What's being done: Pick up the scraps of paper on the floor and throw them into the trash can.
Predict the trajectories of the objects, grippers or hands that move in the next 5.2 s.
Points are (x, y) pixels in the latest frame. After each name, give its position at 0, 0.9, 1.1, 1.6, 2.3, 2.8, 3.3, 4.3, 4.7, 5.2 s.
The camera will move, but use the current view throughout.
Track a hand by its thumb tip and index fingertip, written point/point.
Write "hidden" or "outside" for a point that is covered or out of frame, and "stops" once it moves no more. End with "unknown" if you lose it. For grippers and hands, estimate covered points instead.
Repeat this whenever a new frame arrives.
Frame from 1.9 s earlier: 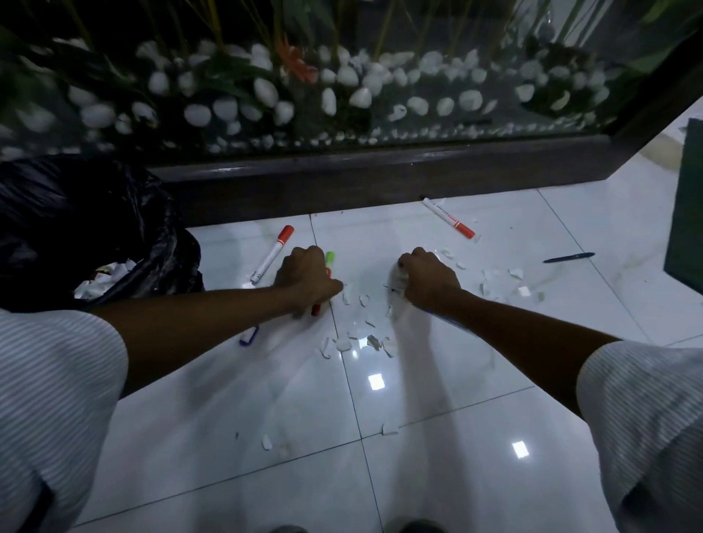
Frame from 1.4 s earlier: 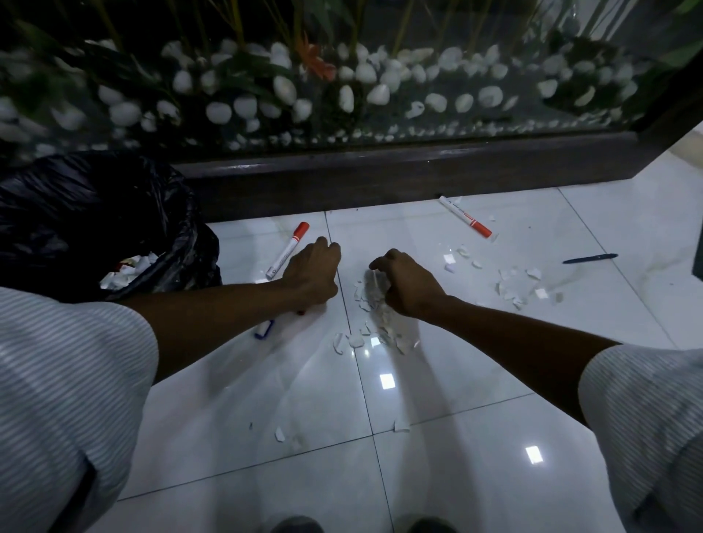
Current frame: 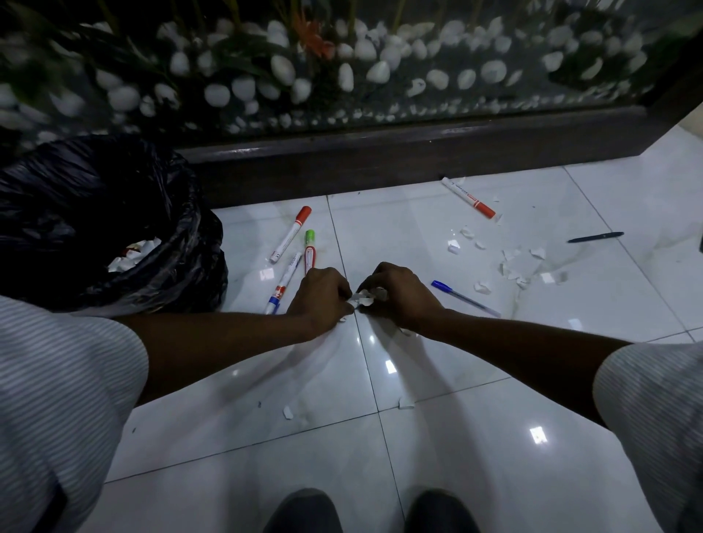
bunch of white paper scraps: (364, 298) (360, 267) (345, 225) (106, 173) (126, 257) (126, 257) (126, 257) hidden hidden hidden
few white paper scraps: hidden (404, 328) (404, 328) (404, 328) (404, 328) (404, 328) (363, 315) (407, 320) stops
left hand: (352, 305)/(347, 296) (342, 265)/(336, 264) (324, 220)/(317, 217) (74, 190)/(67, 189) (127, 162)/(135, 158) (320, 345)/(314, 315) (310, 404)/(309, 382) (401, 400)/(412, 384) (401, 399)/(418, 397) (403, 417)/(425, 406)
right hand: (361, 309)/(358, 293) (363, 276)/(370, 275) (347, 240)/(355, 234) (124, 189)/(137, 179) (190, 161)/(182, 151) (390, 300)/(368, 273) (361, 327)/(343, 298) (416, 339)/(401, 315) (407, 328)/(404, 321) (407, 325)/(404, 316)

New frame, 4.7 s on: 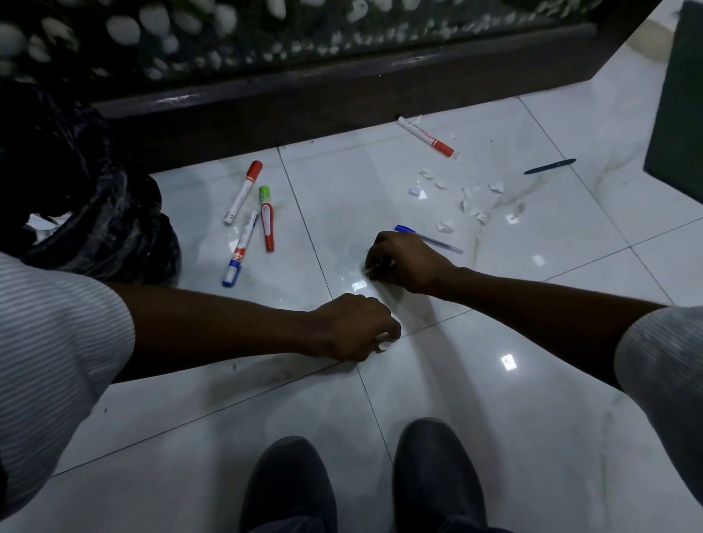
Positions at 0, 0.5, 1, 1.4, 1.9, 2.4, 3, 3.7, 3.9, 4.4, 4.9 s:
few white paper scraps: (379, 269) (374, 271) (370, 267) (321, 198) (49, 114) hidden hidden hidden hidden hidden hidden
small white paper scraps: (383, 343) (384, 354) (373, 342) (310, 198) outside hidden hidden hidden hidden hidden hidden
pile of white paper scraps: (467, 204) (467, 204) (467, 204) (467, 204) (467, 204) (467, 204) (467, 204) (467, 204) (478, 195) (469, 195) (463, 192)
left hand: (374, 342)/(390, 338) (377, 358)/(397, 345) (359, 340)/(364, 336) (308, 210)/(309, 206) outside outside (314, 89)/(314, 93) (436, 225)/(414, 172) (448, 230)/(427, 176) (444, 211)/(435, 170) (446, 205)/(435, 170)
right hand: (374, 275)/(371, 269) (373, 272)/(370, 264) (369, 269)/(372, 261) (318, 206)/(323, 203) (53, 113)/(68, 114) (25, 149)/(8, 129) (349, 160)/(351, 150) (508, 215)/(524, 194) (495, 218)/(506, 203) (466, 229)/(479, 175) (450, 222)/(456, 185)

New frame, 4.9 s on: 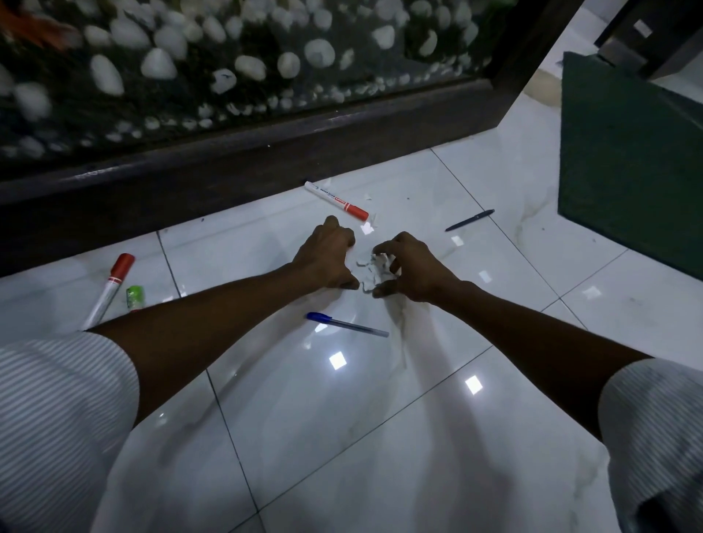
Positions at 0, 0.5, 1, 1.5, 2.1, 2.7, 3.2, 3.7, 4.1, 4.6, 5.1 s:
pile of white paper scraps: (377, 270) (368, 271) (364, 271) (358, 277) (338, 288) (335, 296) (339, 301) (288, 268) outside outside outside
left hand: (365, 279)/(350, 238) (358, 267)/(350, 254) (353, 265)/(349, 259) (328, 258)/(318, 252) (301, 265)/(294, 259) (298, 269)/(289, 263) (288, 267)/(282, 260) (227, 254)/(219, 254) outside outside outside
right hand: (372, 299)/(375, 253) (359, 291)/(361, 261) (363, 274)/(366, 270) (363, 287)/(361, 270) (351, 318)/(342, 272) (351, 306)/(330, 288) (355, 301)/(344, 295) (294, 266)/(296, 262) (34, 283)/(23, 269) outside outside

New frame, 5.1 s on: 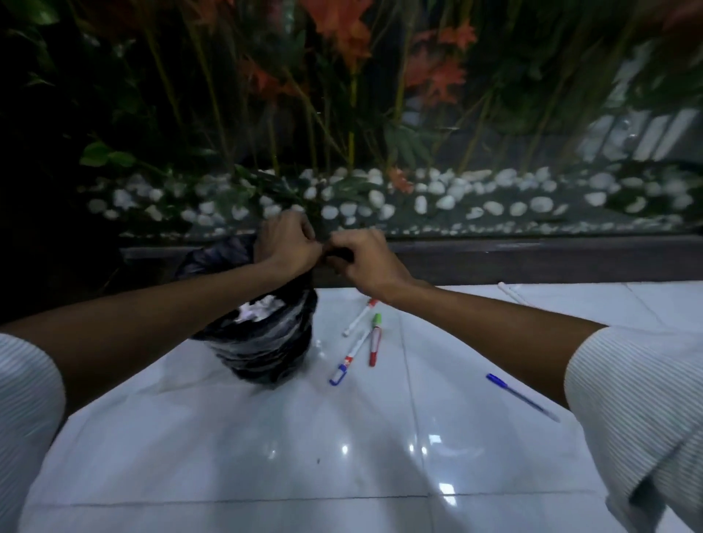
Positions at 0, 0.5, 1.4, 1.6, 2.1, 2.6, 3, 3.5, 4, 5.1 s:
white marker with red cap: (512, 293) (512, 293) (512, 293) (512, 293) (512, 320) (490, 337) (490, 337) hidden hidden hidden
tiny white paper bits: hidden hidden (561, 318) (554, 323) (563, 349) (543, 338) (478, 286) (297, 241) hidden hidden
left hand: (316, 246)/(314, 243) (471, 275)/(479, 272) (528, 296)/(530, 289) (527, 297)/(529, 286) (508, 314)/(506, 296) (468, 313)/(468, 306) (435, 264)/(431, 271) (289, 229)/(293, 212) (251, 295)/(234, 294) (89, 130)/(78, 119)
right hand: (336, 261)/(331, 261) (499, 315)/(495, 312) (552, 321)/(551, 315) (559, 323)/(552, 319) (554, 351)/(556, 350) (531, 341)/(532, 340) (473, 292)/(476, 290) (303, 260)/(312, 254) (261, 268)/(256, 263) (133, 119)/(128, 116)

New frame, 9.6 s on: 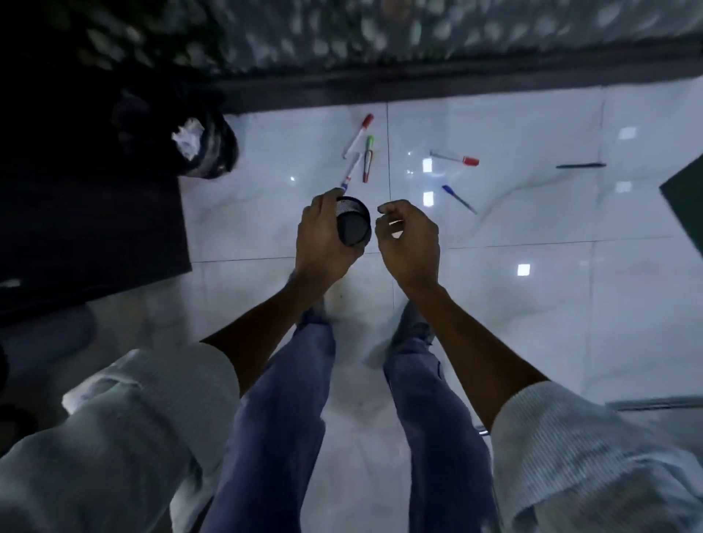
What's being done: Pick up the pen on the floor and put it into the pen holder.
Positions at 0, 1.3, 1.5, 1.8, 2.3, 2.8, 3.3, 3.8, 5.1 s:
red correction pen with green cap: (368, 159) (368, 159) (368, 159) (367, 157) (366, 163) (399, 126) (410, 151) (411, 168) (411, 168)
white marker with red cap: (358, 135) (358, 135) (358, 135) (365, 138) (367, 148) (395, 106) (409, 127) (408, 149) (408, 164)
white marker with red cap: (455, 158) (455, 158) (440, 167) (439, 159) (409, 181) (396, 218) stops
white marker with blue cap: (348, 176) (348, 176) (348, 176) (348, 176) (348, 176) (348, 176) (348, 176) (348, 176) (382, 137)
blue ballpoint pen: (459, 199) (459, 199) (459, 199) (459, 199) (459, 199) (459, 199) (459, 199) (459, 199) (443, 187)
black mesh pen holder: (351, 222) (407, 160) stops
left hand: (372, 242)/(339, 197) (373, 151)/(359, 132) (380, 170)/(359, 145) (376, 161)/(361, 146) (373, 164)/(364, 146) (400, 126)/(397, 117) (411, 147)/(406, 137) (411, 156)/(406, 141) (394, 151)/(392, 150)
right hand: (384, 221)/(381, 210) (446, 159)/(462, 151) (442, 161)/(462, 152) (443, 144)/(454, 135) (414, 148)/(422, 129) (419, 129)/(427, 126) (418, 134)/(421, 128) (428, 142)/(428, 138) (439, 182)/(444, 179)

